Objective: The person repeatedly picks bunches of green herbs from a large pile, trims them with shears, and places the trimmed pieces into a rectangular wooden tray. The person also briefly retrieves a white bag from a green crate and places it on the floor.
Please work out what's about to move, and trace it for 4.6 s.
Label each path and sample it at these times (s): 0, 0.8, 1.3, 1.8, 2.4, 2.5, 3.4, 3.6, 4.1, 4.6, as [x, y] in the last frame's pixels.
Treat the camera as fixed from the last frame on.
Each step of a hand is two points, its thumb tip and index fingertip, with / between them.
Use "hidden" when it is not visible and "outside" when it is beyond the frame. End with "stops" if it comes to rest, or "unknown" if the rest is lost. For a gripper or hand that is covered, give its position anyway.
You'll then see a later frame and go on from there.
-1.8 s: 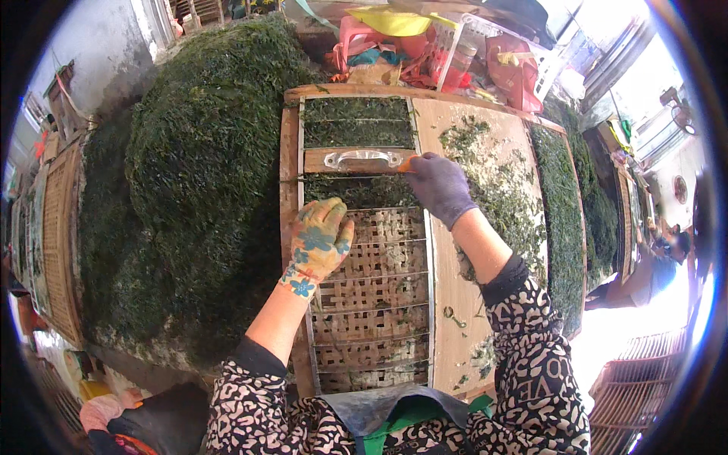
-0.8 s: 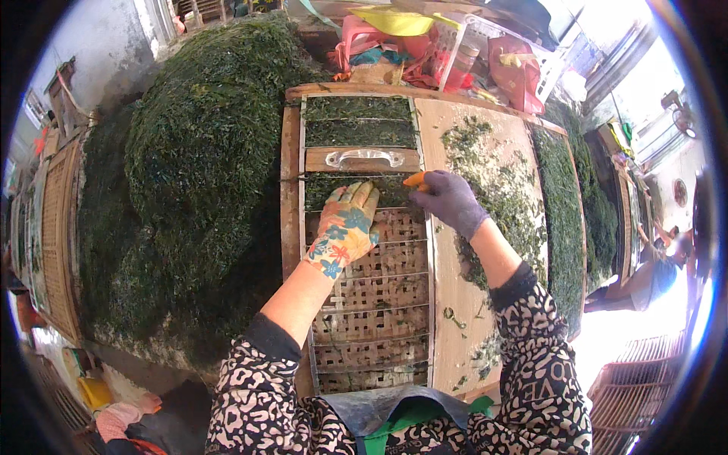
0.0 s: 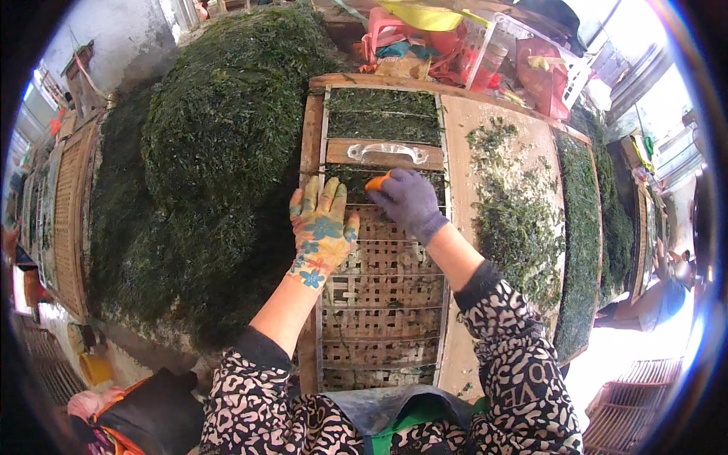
wooden press block with metal handle: [386, 154] [388, 188] stops
bunch of green strands: hidden hidden hidden [235, 231] [101, 106] [141, 185] [148, 251] [88, 208] hidden [100, 265]
left hand: [353, 219]/[340, 184] [348, 209]/[340, 185] [330, 317]/[312, 282] [197, 384]/[182, 375] [150, 314]/[145, 302] [113, 294]/[103, 264] [69, 210]/[79, 231] unknown
right hand: [380, 199]/[384, 190] [436, 216]/[438, 195] [311, 259]/[307, 223] [240, 221]/[231, 204] unknown

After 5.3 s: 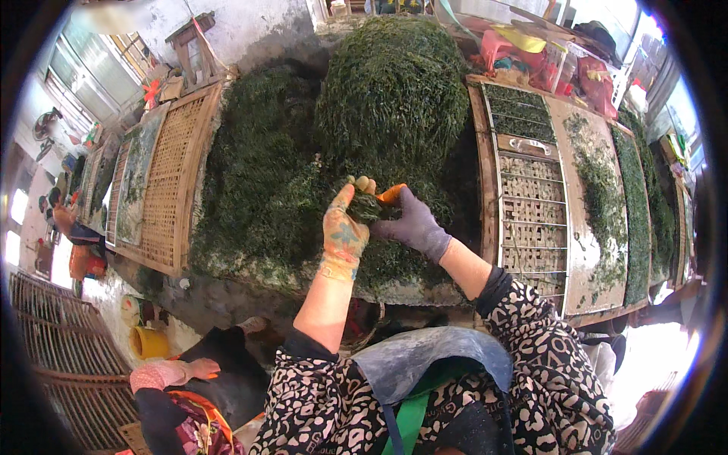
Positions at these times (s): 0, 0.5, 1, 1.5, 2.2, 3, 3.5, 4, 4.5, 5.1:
bunch of green strands: [364, 205] [313, 213] [349, 256] [532, 246] [509, 169] [526, 170] [522, 172] [520, 171] [511, 168] [505, 169]
left hand: [347, 187]/[356, 181] [297, 181]/[308, 179] [327, 243]/[342, 246] [522, 289]/[516, 284] [492, 168]/[482, 158] [494, 157]/[496, 147] [518, 196]/[501, 166] [518, 191]/[511, 170] [523, 197]/[507, 170] [527, 195]/[509, 178]
right hand: [373, 228]/[380, 193] [403, 270]/[405, 270] [424, 210]/[428, 221] [547, 191]/[535, 190] [532, 169]/[530, 164] [604, 236]/[611, 220] [620, 196]/[619, 186] [535, 175]/[530, 170] [523, 172]/[519, 166] [521, 170]/[515, 160]

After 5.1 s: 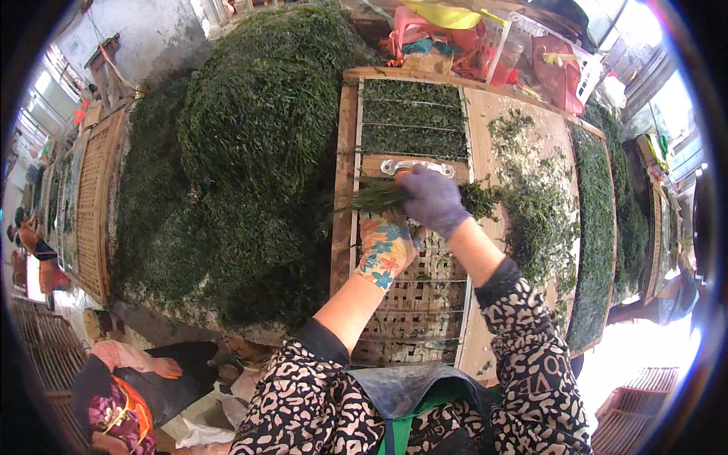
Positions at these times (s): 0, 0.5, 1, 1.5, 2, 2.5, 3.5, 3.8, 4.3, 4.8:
bunch of green strands: [387, 197] [438, 201] [404, 200] [403, 198] [399, 198] [404, 199] [427, 199] [404, 198] stops
left hand: [420, 230]/[399, 204] [399, 220]/[389, 196] [466, 242]/[458, 204] [451, 223]/[442, 210] [440, 208]/[443, 192] [385, 228]/[370, 190] [371, 219]/[362, 190] [384, 230]/[372, 198] [361, 205]/[355, 183] [355, 258]/[356, 236]
right hand: [408, 200]/[401, 185] [395, 207]/[392, 195] [467, 210]/[465, 196] [458, 201]/[462, 193] [457, 227]/[451, 205] [424, 222]/[426, 210] [377, 206]/[378, 196] [422, 206]/[423, 189] [427, 213]/[430, 194] [426, 211]/[429, 193]

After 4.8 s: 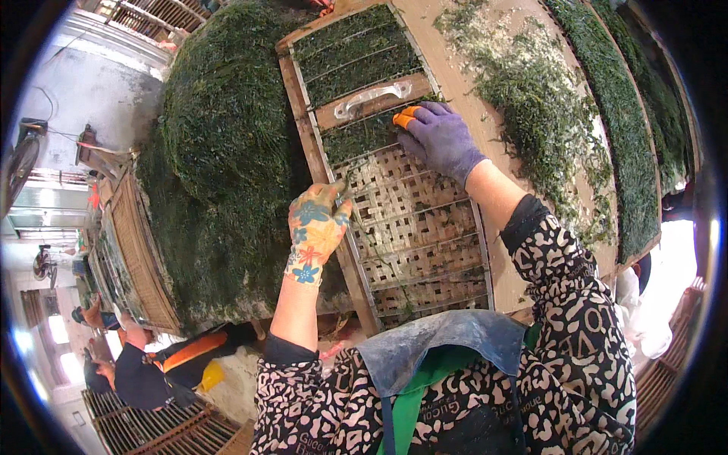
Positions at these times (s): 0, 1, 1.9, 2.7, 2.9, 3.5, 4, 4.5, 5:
wooden press block with metal handle: [373, 100] [373, 100] [385, 129] [380, 127] stops
bunch of green strands: [370, 135] [373, 134] [371, 99] stops
bunch of green strands: hidden hidden hidden hidden [268, 212] [79, 192] [199, 204] [196, 227] [210, 277]
left hand: [349, 211]/[343, 189] [351, 180]/[321, 150] [364, 170]/[347, 144] [286, 326]/[267, 316] [270, 345]/[256, 340] [213, 286]/[211, 277] [213, 230]/[216, 208] [105, 263]/[116, 258] [152, 263]/[163, 257]
right hand: [403, 138]/[401, 119] [406, 138]/[403, 121] [440, 126]/[436, 108] [288, 237]/[268, 213] [271, 209]/[258, 194] [36, 186]/[42, 172] [190, 195]/[162, 166] [286, 226]/[284, 209] [210, 269]/[199, 249]

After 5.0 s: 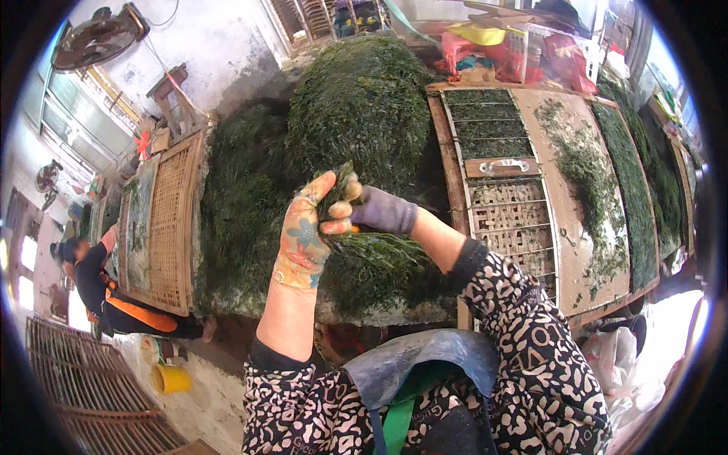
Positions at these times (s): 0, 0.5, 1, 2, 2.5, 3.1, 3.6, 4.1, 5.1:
bunch of green strands: [358, 227] [341, 252] [281, 244] [450, 296] [516, 185] [484, 195] [494, 193] stops
left hand: [324, 177]/[343, 177] [321, 232]/[336, 228] [256, 234]/[265, 231] [461, 308]/[459, 312] [489, 194]/[472, 184] [443, 192]/[442, 172] [490, 221]/[485, 195] [498, 223]/[483, 195] [506, 221]/[490, 200]
right hand: [340, 228]/[330, 208] [355, 250]/[360, 233] [397, 274]/[404, 277] [433, 258]/[427, 269] [553, 163]/[550, 164] [509, 201]/[502, 192] [598, 241]/[604, 227] [590, 190]/[587, 174] [516, 197]/[510, 190]

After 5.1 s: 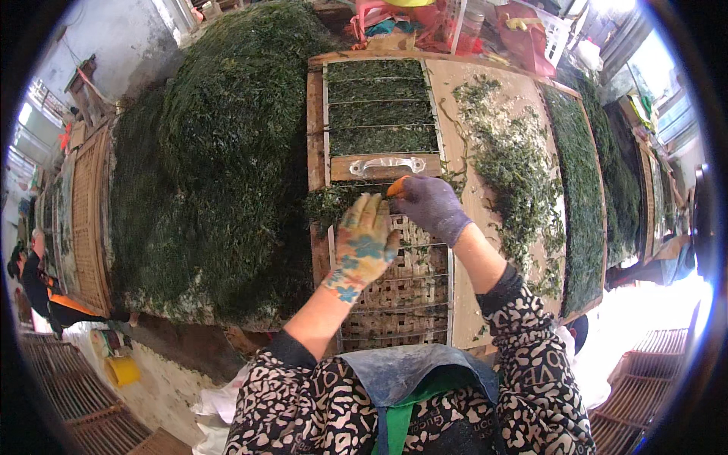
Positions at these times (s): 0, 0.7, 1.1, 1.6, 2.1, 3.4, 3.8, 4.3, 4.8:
left hand: [389, 232]/[372, 204] [401, 226]/[376, 203] [373, 246]/[364, 217] [430, 235]/[418, 193] [423, 235]/[418, 213] [363, 233]/[344, 205] [331, 225]/[320, 206] [356, 217]/[334, 191] [367, 233]/[345, 201]
right hand: [406, 204]/[400, 193] [371, 203]/[367, 190] [362, 214]/[361, 200] [452, 198]/[446, 172] [429, 195]/[428, 183] [387, 204]/[384, 189] [404, 206]/[400, 194] [405, 204]/[402, 192] [414, 206]/[413, 195]

